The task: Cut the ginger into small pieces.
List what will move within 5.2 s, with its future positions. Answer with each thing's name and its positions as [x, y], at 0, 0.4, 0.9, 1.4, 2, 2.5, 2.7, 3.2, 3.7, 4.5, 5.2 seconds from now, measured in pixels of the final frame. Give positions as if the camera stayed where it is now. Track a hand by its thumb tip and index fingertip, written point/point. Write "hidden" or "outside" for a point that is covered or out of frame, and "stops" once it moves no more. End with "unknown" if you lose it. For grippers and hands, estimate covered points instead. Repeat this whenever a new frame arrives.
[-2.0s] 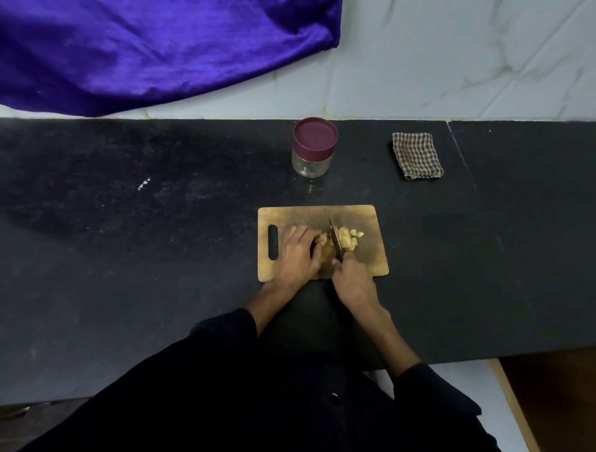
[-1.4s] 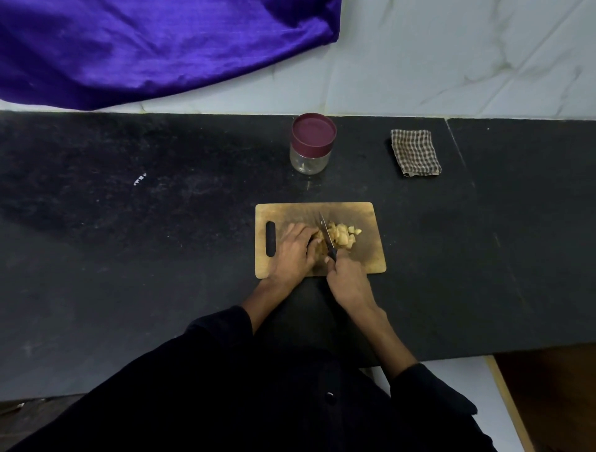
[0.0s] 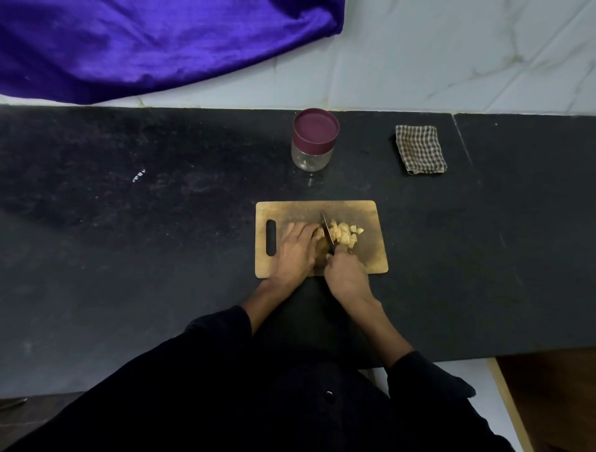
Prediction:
small black-handled knife: [329, 237] [331, 237] [335, 237] [330, 245] [331, 242] [329, 238] [326, 234] [334, 232] [328, 238] [324, 231] [331, 252]
right hand: [328, 255]/[331, 255] [328, 255]/[331, 257] [333, 254]/[335, 255] [327, 260]/[329, 262] [328, 259]/[330, 261] [328, 258]/[332, 257] [327, 255]/[329, 253] [329, 252]/[331, 253] [325, 255]/[328, 256] [324, 254]/[327, 249] [330, 266]/[333, 268]

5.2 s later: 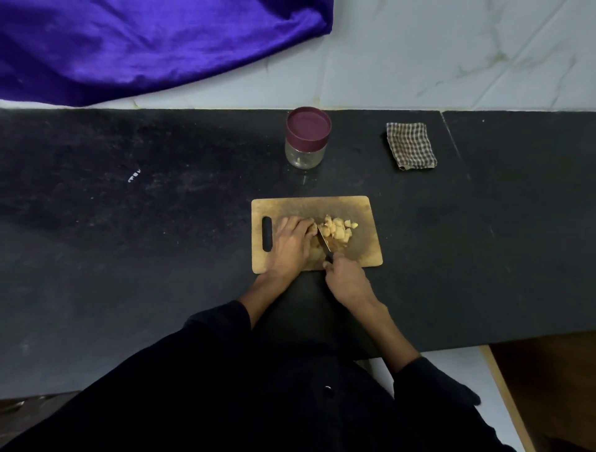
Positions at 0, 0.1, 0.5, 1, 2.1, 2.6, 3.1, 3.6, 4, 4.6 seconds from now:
small black-handled knife: [326, 246] [327, 239] [333, 228] [327, 225] [318, 233] [317, 234] [314, 227] [321, 225] [315, 232] [315, 230]
right hand: [325, 260]/[328, 262] [326, 255]/[328, 259] [333, 245]/[331, 251] [325, 237]/[322, 244] [315, 250]/[318, 253] [315, 251]/[318, 250] [314, 248]/[317, 244] [317, 243]/[320, 244] [312, 249]/[316, 250] [315, 248]/[319, 248]

